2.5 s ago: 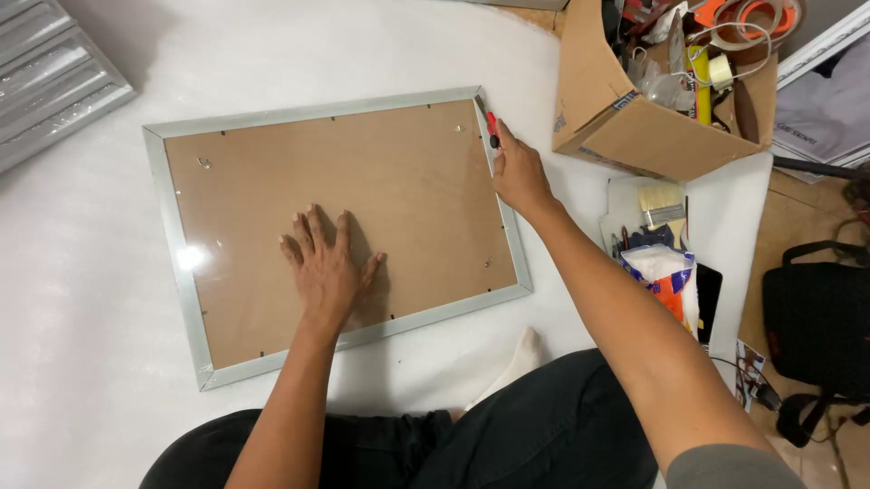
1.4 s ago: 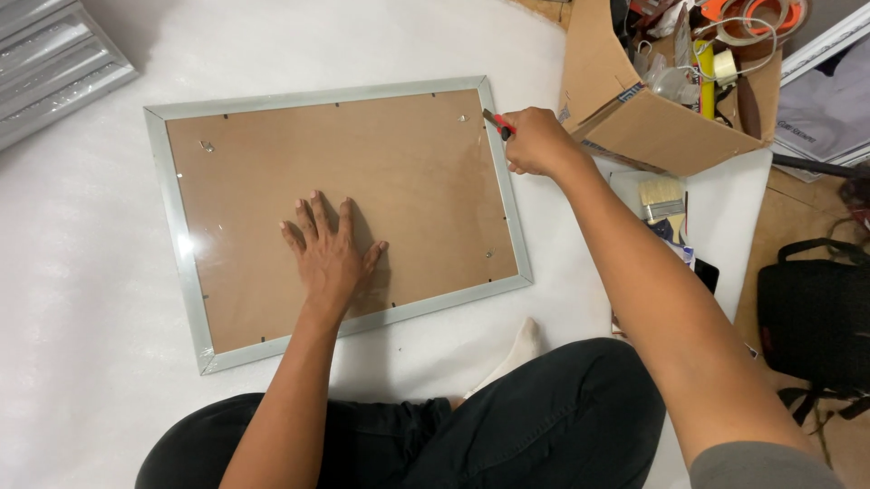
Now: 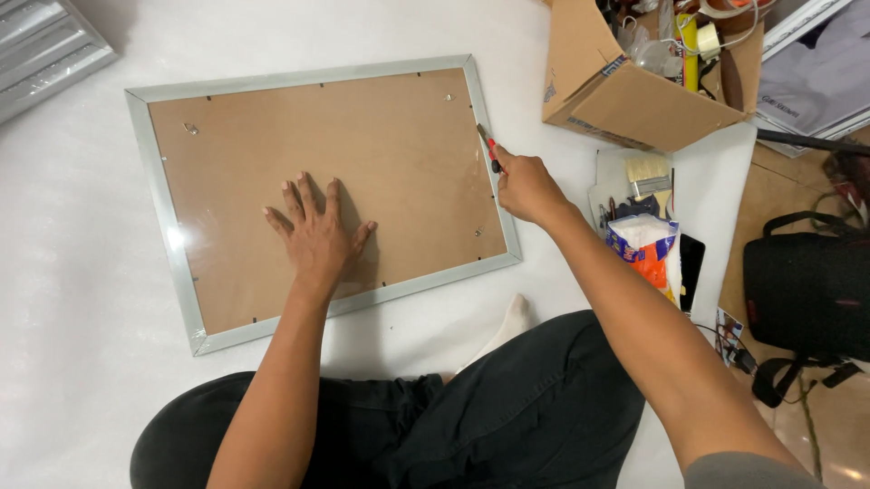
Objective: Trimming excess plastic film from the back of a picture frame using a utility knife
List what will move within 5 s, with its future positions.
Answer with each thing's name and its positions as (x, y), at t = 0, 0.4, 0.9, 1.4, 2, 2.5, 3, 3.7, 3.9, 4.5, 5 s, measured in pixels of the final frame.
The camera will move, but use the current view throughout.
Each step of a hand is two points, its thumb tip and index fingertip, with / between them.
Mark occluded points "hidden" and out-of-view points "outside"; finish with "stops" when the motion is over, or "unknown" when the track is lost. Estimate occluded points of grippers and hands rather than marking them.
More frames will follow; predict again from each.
red utility knife: (493, 153) (496, 161) (501, 175) (506, 193) (512, 207) (514, 215) (522, 232) (533, 257) (533, 256) (512, 246) (234, 200)
left hand: (368, 230)/(333, 182) (365, 229)/(330, 180) (365, 225)/(331, 180) (367, 227)/(332, 181) (367, 225)/(333, 178) (367, 222)/(335, 177) (367, 222)/(334, 176) (368, 221)/(333, 175) (369, 222)/(334, 176) (227, 183)/(160, 151) (246, 359)/(178, 283)
right hand: (507, 177)/(499, 149) (511, 180)/(503, 158) (517, 197)/(511, 170) (521, 218)/(514, 188) (528, 229)/(518, 202) (530, 239)/(521, 212) (537, 254)/(526, 226) (551, 274)/(535, 251) (553, 274)/(538, 251) (527, 269)/(506, 242) (243, 224)/(232, 178)

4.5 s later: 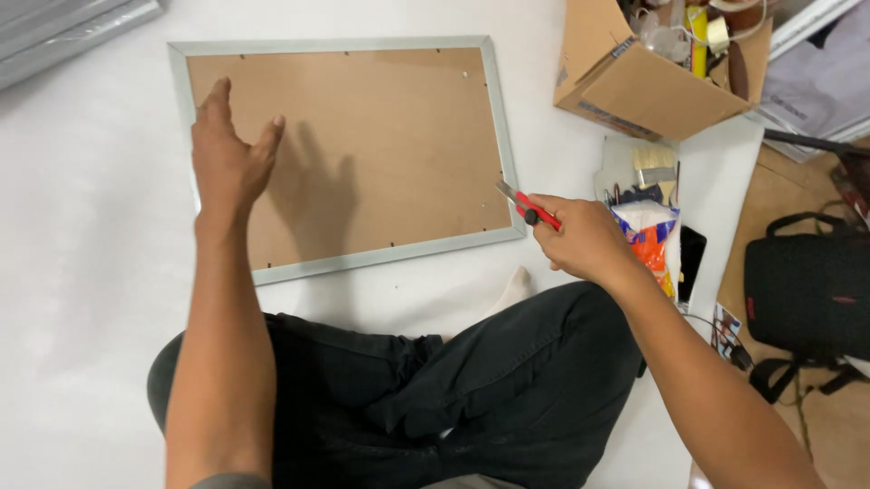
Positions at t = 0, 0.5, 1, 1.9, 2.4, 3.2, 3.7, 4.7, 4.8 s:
red utility knife: (534, 211) (282, 137) (221, 103) (226, 101) (219, 128) (230, 154) (228, 171) (227, 214) (230, 218)
left hand: (277, 123)/(222, 84) (268, 298)/(215, 217) (266, 295)/(225, 212) (273, 287)/(234, 206) (266, 288)/(225, 205) stops
right hand: (547, 231)/(529, 208) (287, 159)/(283, 117) (229, 126)/(227, 87) (228, 114)/(233, 92) (218, 150)/(223, 122) (231, 176)/(236, 152) (228, 191)/(233, 170) (225, 238)/(233, 217) (228, 239)/(234, 213)

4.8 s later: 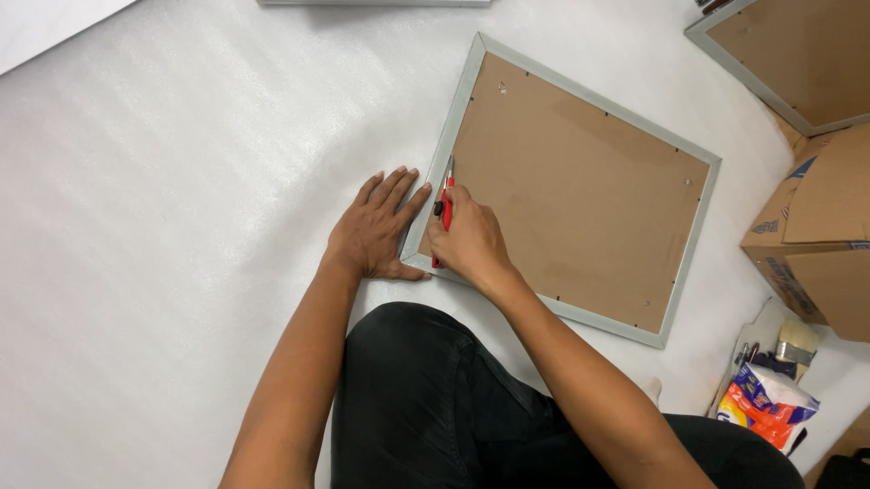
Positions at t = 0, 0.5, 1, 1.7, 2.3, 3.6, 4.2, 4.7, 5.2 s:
red utility knife: (444, 205) (445, 222) (440, 236) (441, 243) (441, 242) (432, 258) (428, 253) (428, 264) (418, 275)
left hand: (429, 279)/(430, 184) (428, 279)/(430, 184) (428, 278)/(429, 183) (426, 276)/(427, 183) (431, 248)/(427, 184) (411, 220)/(425, 181) (435, 186)/(421, 167) stops
right hand: (439, 225)/(444, 200) (441, 241)/(445, 214) (437, 258)/(438, 231) (439, 263)/(442, 234) (443, 260)/(444, 233) (436, 278)/(439, 248) (428, 274)/(433, 245) (429, 280)/(434, 256) (422, 288)/(425, 265)

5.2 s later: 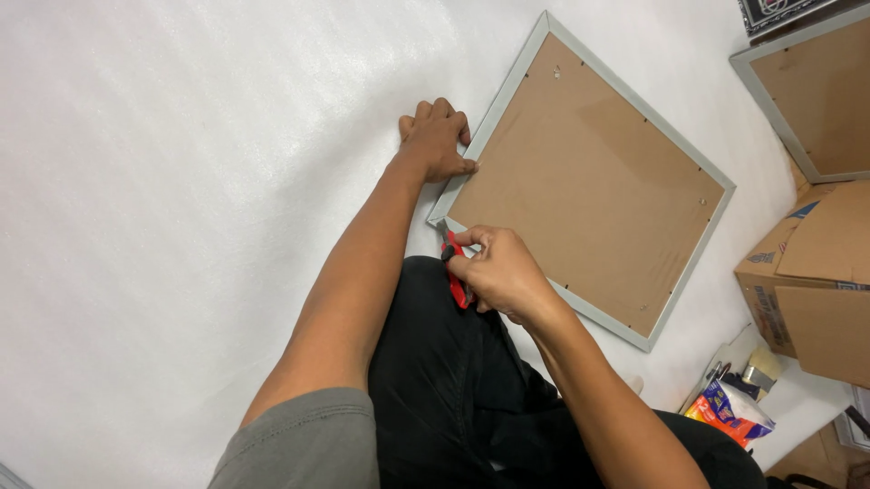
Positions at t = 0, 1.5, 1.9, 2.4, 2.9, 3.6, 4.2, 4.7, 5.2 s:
red utility knife: (454, 253) (494, 238) (491, 238) (492, 240) (510, 249) (481, 232) (480, 232) (485, 233) (488, 231)
left hand: (473, 169)/(464, 146) (453, 213)/(449, 127) (451, 214)/(448, 126) (453, 217)/(448, 128) (447, 216)/(447, 124) stops
right hand: (459, 265)/(459, 245) (510, 255)/(504, 233) (509, 257)/(498, 234) (513, 258)/(500, 237) (518, 265)/(511, 236) (492, 247)/(482, 222) (494, 246)/(478, 222) (496, 241)/(480, 220) (500, 241)/(486, 221)

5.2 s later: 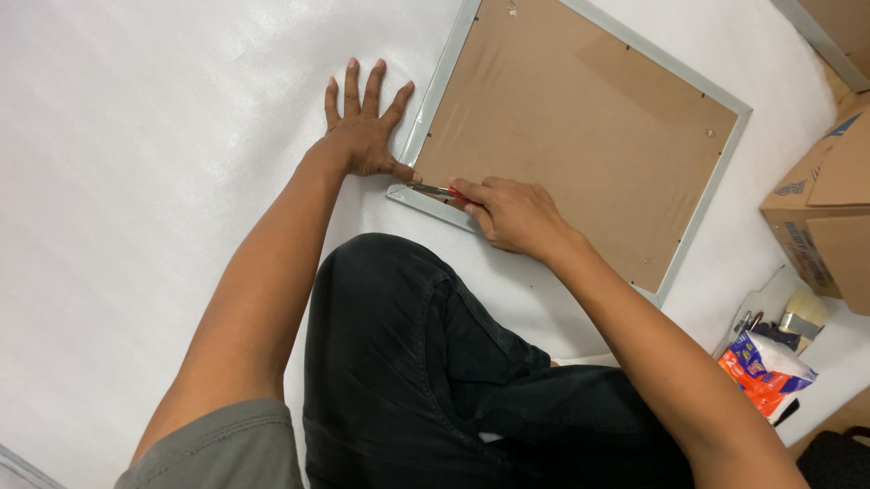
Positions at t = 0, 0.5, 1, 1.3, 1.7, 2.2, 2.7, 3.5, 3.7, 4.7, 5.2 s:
red utility knife: (458, 196) (464, 198) (461, 200) (464, 200) (470, 203) (482, 208) (491, 213) (494, 216) (495, 217) (527, 232) (564, 248)
right hand: (472, 205)/(457, 185) (483, 211)/(466, 187) (482, 211)/(463, 192) (482, 209)/(465, 194) (481, 212)/(471, 195) (496, 215)/(484, 201) (509, 226)/(494, 206) (510, 228)/(496, 210) (511, 229)/(496, 211) (552, 241)/(530, 225) (591, 254)/(566, 243)

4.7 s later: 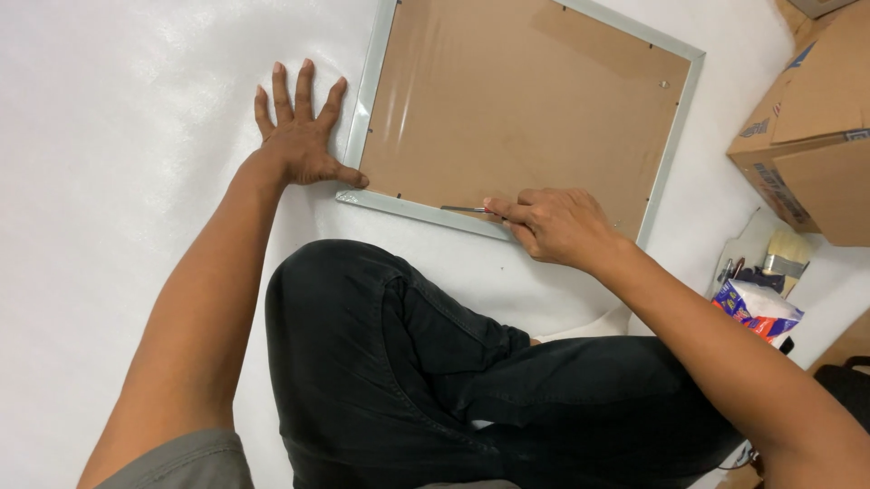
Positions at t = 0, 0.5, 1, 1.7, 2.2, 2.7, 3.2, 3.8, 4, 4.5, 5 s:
red utility knife: (489, 212) (531, 222) (566, 232) (570, 232) (584, 235) (625, 244) (652, 250) (670, 254) (673, 255) (675, 256) (705, 247)
left hand: (363, 188)/(337, 82) (362, 188)/(336, 83) (362, 187)/(338, 81) (359, 183)/(333, 77) (356, 182)/(332, 77) (360, 177)/(334, 72) (361, 174)/(332, 70) stops
right hand: (516, 218)/(493, 204) (558, 225)/(532, 217) (592, 236)/(568, 228) (593, 239)/(571, 224) (614, 242)/(589, 232) (655, 250)/(633, 240) (676, 256)/(657, 245) (694, 259)/(672, 251) (696, 261)/(676, 252) (700, 261)/(679, 253) (694, 267)/(702, 232)

